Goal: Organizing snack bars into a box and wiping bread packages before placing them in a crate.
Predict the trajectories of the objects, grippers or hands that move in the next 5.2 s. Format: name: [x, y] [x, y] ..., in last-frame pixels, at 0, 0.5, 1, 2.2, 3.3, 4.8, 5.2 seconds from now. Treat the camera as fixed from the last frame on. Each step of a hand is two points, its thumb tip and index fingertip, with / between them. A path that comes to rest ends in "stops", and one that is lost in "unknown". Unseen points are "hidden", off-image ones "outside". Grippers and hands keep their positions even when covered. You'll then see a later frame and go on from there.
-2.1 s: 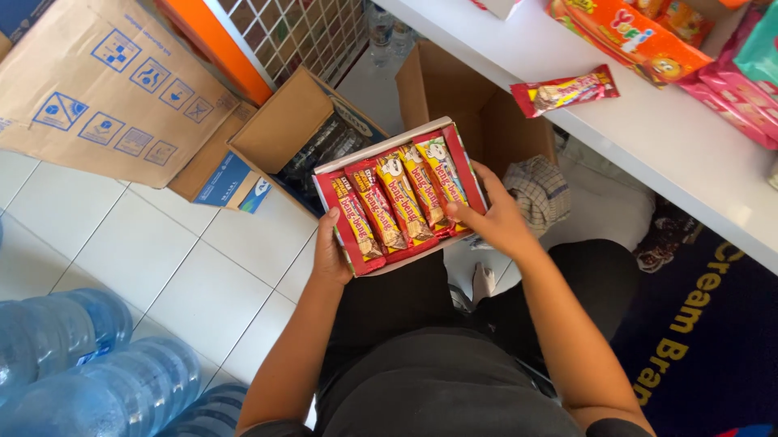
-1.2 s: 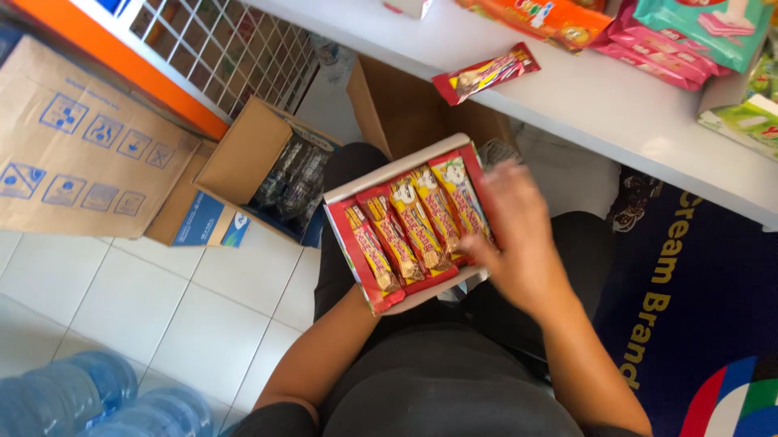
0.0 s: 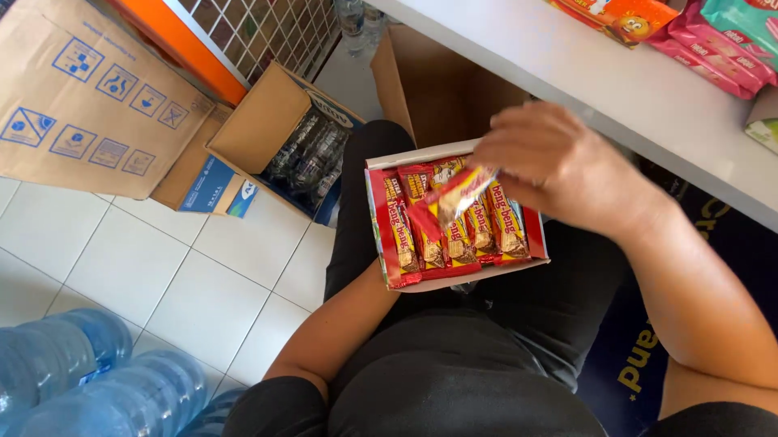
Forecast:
red Beng-Beng display box: [455, 216] [447, 214] [442, 229] [479, 243] [423, 175] [391, 165] [399, 159]
single Beng-Beng snack bar: [455, 198] [496, 208] [464, 234] [491, 252] [429, 177] [397, 164] [405, 161]
orange Yupi candy box: [617, 16] [617, 16] [617, 16] [617, 16] outside [577, 26] [577, 26]
left hand: [358, 227]/[383, 214] [405, 242]/[428, 229] [418, 211]/[441, 197] [382, 219]/[412, 220] [304, 167]/[351, 141] [274, 169]/[317, 113] [283, 163]/[323, 107]
right hand: [505, 182]/[480, 156] [532, 176]/[512, 158] [438, 274]/[423, 238] [588, 253]/[589, 208] [613, 52]/[624, 46] [683, 107]/[718, 48] outside

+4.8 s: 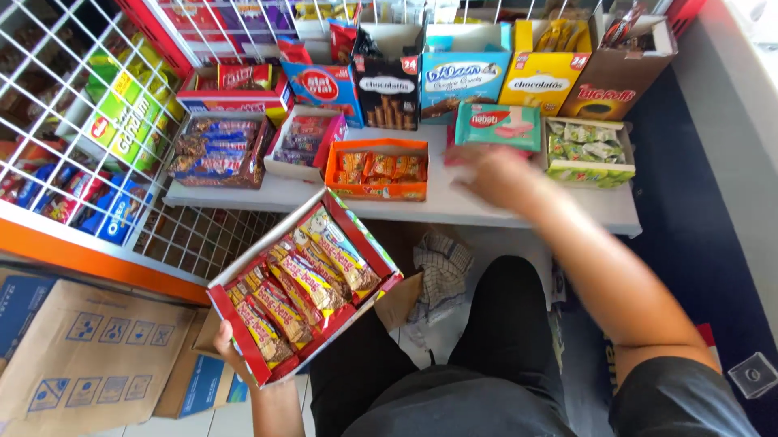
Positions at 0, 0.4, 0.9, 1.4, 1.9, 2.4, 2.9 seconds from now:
red Beng-Beng display box: [304, 288] [306, 282] [312, 280] [316, 280] [324, 280] stops
single Beng-Beng snack bar: [310, 285] [313, 281] [321, 281] [323, 284] [329, 279] stops
orange Yupi candy box: [378, 170] [378, 170] [391, 145] [382, 135] stops
left hand: [222, 321]/[247, 277] [224, 314]/[248, 272] [228, 308]/[254, 274] [237, 303]/[263, 271] [244, 302]/[269, 272] stops
right hand: [461, 181]/[453, 151] [504, 165]/[507, 132] [421, 173]/[428, 166] [487, 149]/[495, 113] [492, 188]/[520, 142] [487, 170]/[492, 120] [480, 152]/[461, 143]

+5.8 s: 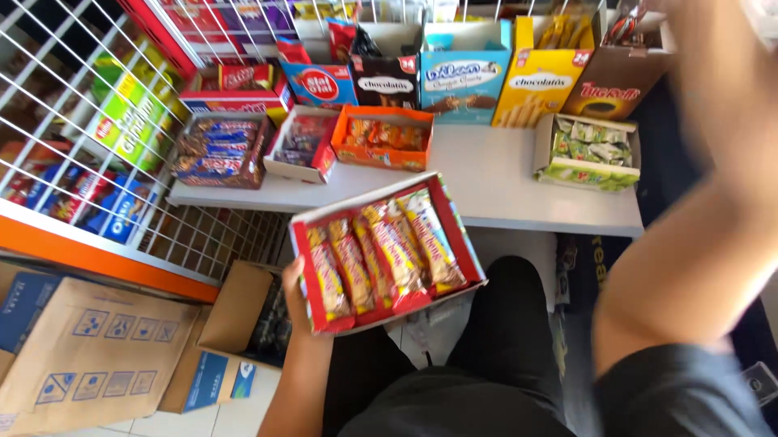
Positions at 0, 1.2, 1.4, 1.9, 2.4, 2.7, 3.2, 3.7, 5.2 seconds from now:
red Beng-Beng display box: [385, 255] [499, 186] [497, 192] [505, 197] [503, 195] [496, 160] [499, 162] [497, 166] [492, 174]
single Beng-Beng snack bar: [395, 252] [522, 180] [517, 184] [530, 186] [528, 182] [522, 154] stops
orange Yupi candy box: [383, 138] [383, 138] [396, 139] [379, 147] [385, 159] [388, 144] [394, 149] stops
green and white candy box: [588, 152] [588, 152] [588, 152] [588, 152] [588, 152] [588, 152] [627, 153] [624, 160] [623, 167]
left hand: [297, 260]/[329, 239] [432, 170]/[429, 169] [412, 168]/[409, 145] [378, 174]/[387, 165] [384, 188]/[388, 177] [393, 174]/[392, 162] [472, 214]/[467, 202] [470, 217]/[464, 213] [463, 221]/[461, 215]
right hand: [578, 168]/[604, 116] [519, 241]/[536, 230] [522, 239]/[540, 231] [535, 247]/[552, 244] [527, 246]/[539, 245] [512, 215]/[522, 204] [596, 201]/[617, 179] [587, 214]/[600, 187] [606, 218]/[609, 205]

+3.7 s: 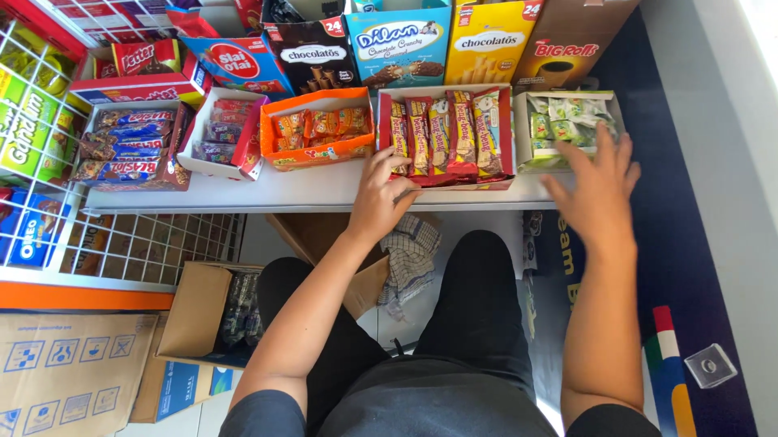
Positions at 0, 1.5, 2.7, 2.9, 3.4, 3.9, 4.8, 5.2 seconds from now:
red Beng-Beng display box: [444, 136] [438, 146] [458, 140] [459, 144] [454, 142] [463, 146] [458, 140] [457, 138]
single Beng-Beng snack bar: [461, 131] [461, 131] [468, 133] [469, 134] [458, 131] [464, 134] [460, 115] [459, 115]
left hand: [420, 193]/[414, 190] [412, 199]/[409, 193] [441, 193]/[438, 190] [455, 206]/[452, 202] [463, 227]/[477, 200] [445, 211]/[412, 139] [428, 211]/[399, 147] [431, 196]/[403, 137]
right hand: [540, 181]/[552, 150] [558, 184]/[561, 170] [516, 191]/[515, 170] [518, 178]/[514, 164] [523, 148]/[519, 146] [525, 159]/[525, 146] [479, 204]/[484, 168] [491, 200]/[498, 184]

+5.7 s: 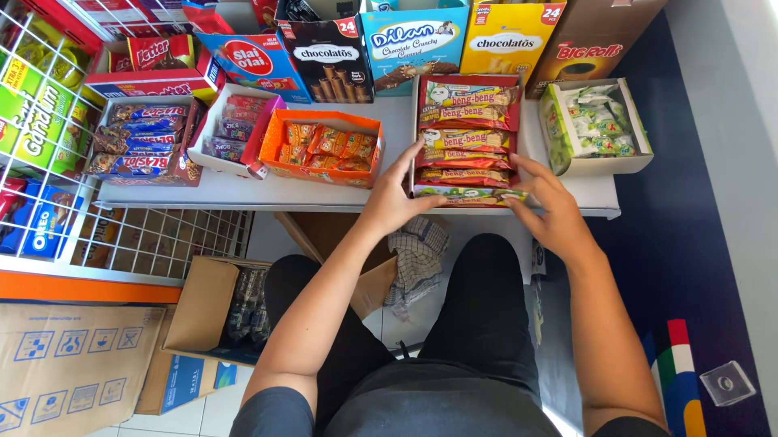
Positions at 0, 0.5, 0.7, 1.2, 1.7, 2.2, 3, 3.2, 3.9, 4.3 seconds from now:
orange Yupi candy box: [321, 147] [321, 147] [321, 147] [321, 147] [336, 129] [329, 174] stops
green and white candy box: [594, 125] [593, 122] [582, 124] [556, 116] [553, 125] [553, 125] [553, 125] [553, 125] hidden hidden
pink and white candy box: [235, 130] [235, 130] [235, 130] [235, 130] [235, 130] [230, 134] [238, 131] [248, 154] stops
left hand: [445, 198]/[422, 134] [443, 205]/[434, 170] [447, 206]/[438, 194] [426, 202]/[409, 175] [356, 158]/[350, 148] [259, 174]/[241, 157] [281, 163]/[244, 142] [280, 169]/[237, 140] [215, 366]/[192, 365] [238, 376]/[223, 372]
right hand: [506, 201]/[512, 186] [579, 172]/[588, 151] [558, 175]/[564, 161] [535, 173]/[544, 148] [470, 227]/[486, 190] [456, 206]/[454, 193] [377, 222]/[378, 190] [377, 222]/[375, 193] [344, 249]/[334, 226] [416, 266]/[411, 250]

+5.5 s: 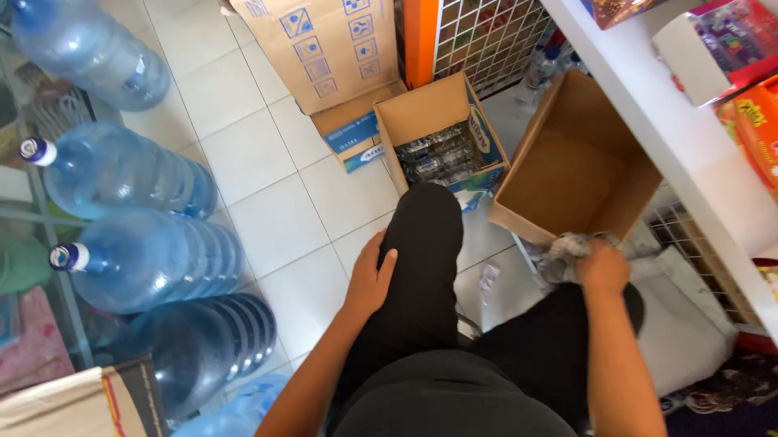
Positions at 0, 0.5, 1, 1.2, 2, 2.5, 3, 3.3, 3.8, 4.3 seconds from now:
checkered cloth: [566, 255] [588, 261] [650, 267] [645, 265] [306, 251] [323, 245] [338, 241] [337, 241] [341, 241] [368, 237]
empty brown cardboard box: [577, 164] [577, 164] [577, 164] [577, 164] [597, 190] [613, 209] [626, 246] [617, 224] [597, 178] [597, 179]
left hand: [394, 253]/[384, 232] [404, 267]/[389, 232] [401, 256]/[393, 231] [431, 261]/[432, 238] [297, 249]/[310, 234] [317, 239]/[329, 228] [328, 234]/[340, 221] [326, 234]/[335, 219] [329, 235]/[337, 220] [347, 225]/[366, 215]
right hand: [581, 259]/[594, 245] [613, 266]/[618, 252] [679, 303]/[700, 287] [673, 310]/[693, 290] [495, 203]/[532, 173] [549, 272]/[557, 263] [600, 334]/[605, 327] [608, 310]/[615, 303] [587, 263]/[596, 256] [520, 235]/[546, 187]

